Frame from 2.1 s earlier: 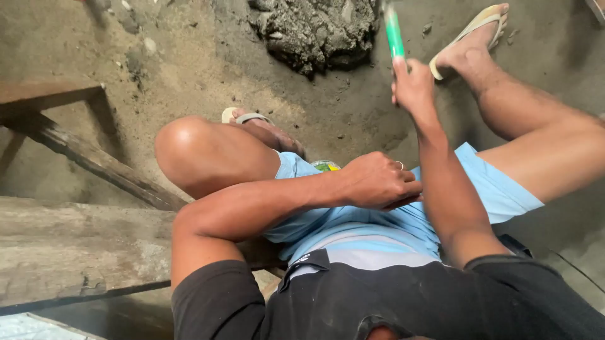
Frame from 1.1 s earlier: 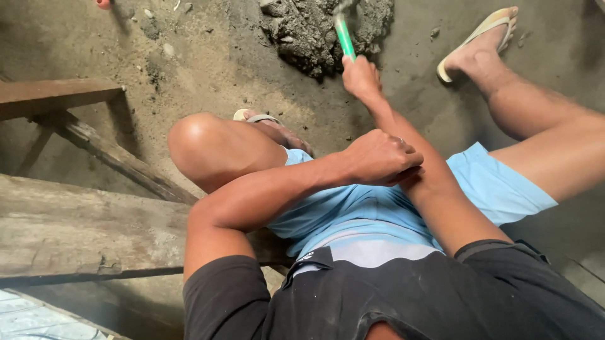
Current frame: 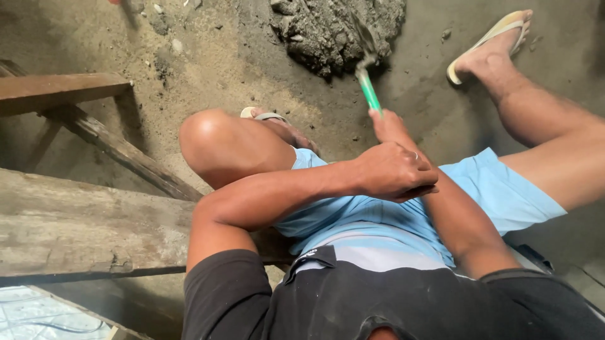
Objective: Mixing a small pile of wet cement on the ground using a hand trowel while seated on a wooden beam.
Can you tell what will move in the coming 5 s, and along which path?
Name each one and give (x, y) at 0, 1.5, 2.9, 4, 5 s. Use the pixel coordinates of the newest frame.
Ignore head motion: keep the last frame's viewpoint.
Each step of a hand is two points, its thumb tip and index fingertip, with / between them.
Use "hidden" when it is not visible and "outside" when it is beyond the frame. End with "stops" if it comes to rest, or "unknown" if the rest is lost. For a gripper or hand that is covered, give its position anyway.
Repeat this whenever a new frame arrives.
hand trowel with green handle: (363, 74) (374, 71) (390, 51) (365, 10) (412, 85)
pile of wet cement: (333, 32) (336, 39) (332, 30) (321, 26) (322, 44)
left hand: (431, 186)/(421, 180) (433, 165)/(418, 165) (393, 177)/(389, 170) (375, 184)/(374, 186) (379, 182)/(375, 182)
right hand: (370, 108)/(375, 121) (354, 101)/(359, 108) (381, 80)/(391, 88) (374, 62)/(380, 37) (394, 104)/(398, 114)

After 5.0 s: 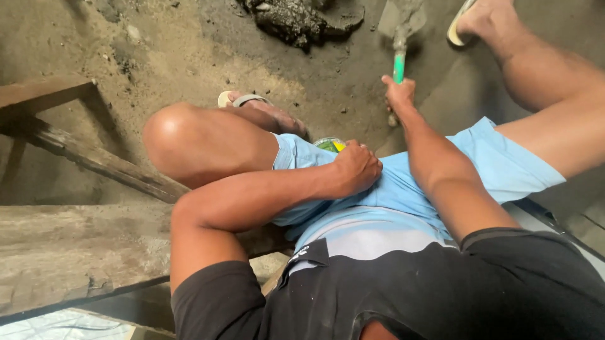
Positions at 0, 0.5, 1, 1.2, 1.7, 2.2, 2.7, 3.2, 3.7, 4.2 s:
hand trowel with green handle: (400, 53) (323, 28) outside outside (348, 18) (406, 18) outside outside (339, 1) (372, 8)
pile of wet cement: (298, 17) (293, 14) (276, 12) (279, 14) (269, 13) (284, 10) outside outside (274, 0) (284, 15)
left hand: (372, 166)/(368, 165) (366, 162)/(369, 159) (368, 158)/(367, 154) (367, 153)/(369, 148) (372, 161)/(368, 157) (366, 166)/(362, 164) (361, 161)/(356, 162) (365, 151)/(367, 147) (364, 151)/(366, 148) (375, 150)/(367, 147)
right hand: (383, 76)/(388, 86) (302, 53)/(317, 65) (317, 10)/(335, 0) (331, 41)/(337, 4) (347, 79)/(358, 64) (391, 50)/(394, 69) (340, 26)/(346, 36) outside (366, 67)/(372, 46) (363, 53)/(378, 63)

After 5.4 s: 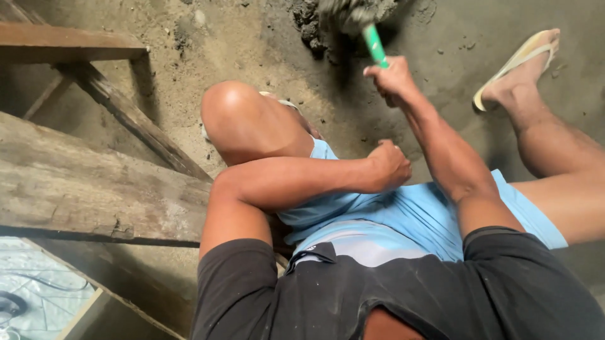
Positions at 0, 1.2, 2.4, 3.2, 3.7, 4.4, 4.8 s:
hand trowel with green handle: (369, 30) (355, 111) (409, 27) (344, 60) (341, 61) (358, 16) (389, 41)
pile of wet cement: (340, 21) (340, 38) (347, 23) (357, 20) (349, 24) (357, 13) (356, 21)
left hand: (400, 172)/(402, 172) (400, 176)/(399, 173) (391, 174)/(390, 179) (392, 171)/(385, 169) (400, 172)/(394, 167) (389, 171)/(389, 174) (380, 178)/(385, 179)
right hand: (365, 71)/(381, 74) (381, 145)/(389, 136) (409, 66)/(400, 90) (363, 86)/(375, 103) (356, 88)/(369, 95) (373, 44)/(358, 65) (370, 81)/(374, 93)

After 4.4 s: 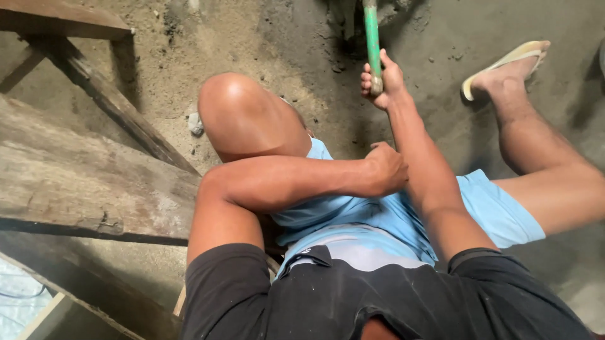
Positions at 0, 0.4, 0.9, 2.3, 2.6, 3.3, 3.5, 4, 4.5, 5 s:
hand trowel with green handle: (371, 19) (403, 45) (401, 48) (363, 42) (367, 34) (439, 26) (465, 33) (505, 50) (461, 55) (419, 80)
pile of wet cement: (371, 15) (372, 23) (374, 30) (368, 13) (376, 5) (380, 21) (383, 27) (416, 32) (412, 40) (387, 31)
left hand: (397, 175)/(396, 178) (386, 182)/(389, 183) (380, 188)/(379, 186) (389, 190)/(387, 189) (390, 192)/(395, 191) (387, 193)/(384, 193) (385, 181)/(381, 182) (347, 161)/(350, 155) (393, 149)/(382, 146) (417, 183)/(400, 174)
right hand: (383, 48)/(367, 68) (382, 84)/(384, 97) (409, 74)/(418, 80) (382, 71)/(387, 66) (373, 66)/(385, 69) (438, 30)/(431, 48) (455, 38)/(468, 49) (519, 42)/(479, 68) (447, 75)/(474, 86) (441, 95)/(444, 93)

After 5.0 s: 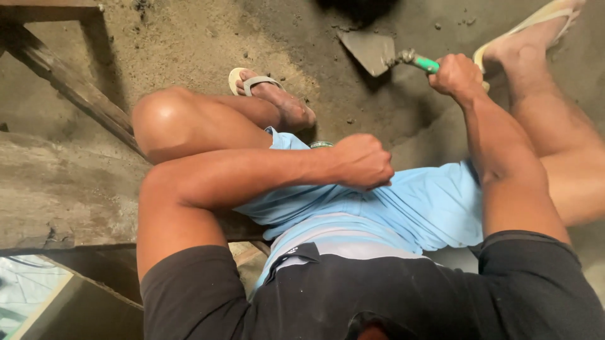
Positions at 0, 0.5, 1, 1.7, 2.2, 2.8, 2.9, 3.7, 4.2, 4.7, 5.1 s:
hand trowel with green handle: (410, 59) (379, 37) (407, 1) (290, 49) outside (373, 22) outside outside (388, 15) (302, 36) outside
pile of wet cement: (367, 4) outside outside outside outside outside outside outside outside outside outside
left hand: (388, 183)/(372, 172) (361, 159)/(354, 166) (352, 156)/(347, 166) (351, 149)/(345, 150) (358, 144)/(351, 147) (341, 156)/(340, 160) (336, 163)/(336, 165) (334, 166)/(341, 167) (342, 158)/(339, 160) (346, 154)/(344, 156) (334, 150)/(334, 154)
right hand: (433, 76)/(438, 73) (394, 64)/(398, 62) (391, 15)/(403, 34) (296, 71)/(307, 78) (323, 4)/(319, 21) (374, 42)/(356, 60) (318, 25)/(316, 32) outside (392, 26)/(372, 46) (306, 46)/(304, 67) (300, 10)/(301, 33)

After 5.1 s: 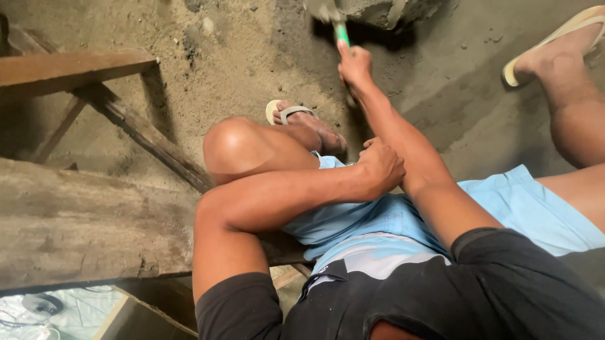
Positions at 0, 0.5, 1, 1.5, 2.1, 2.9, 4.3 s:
hand trowel with green handle: (340, 30) (372, 15) (471, 55) (474, 23) (476, 55) (431, 70) (453, 4)
pile of wet cement: (383, 12) (387, 9) (391, 8) (398, 1) (404, 7) (375, 18) (388, 15)
left hand: (384, 168)/(382, 172) (405, 162)/(405, 166) (410, 182)/(402, 183) (400, 177)/(395, 183) (400, 178)/(398, 183) (398, 180)/(392, 180) (399, 180)/(395, 184)
right hand: (341, 40)/(342, 60) (378, 22)/(365, 41) (477, 67)/(450, 90) (479, 31)/(460, 58) (488, 60)/(470, 95) (438, 89)/(445, 106) (457, 12)/(434, 38)

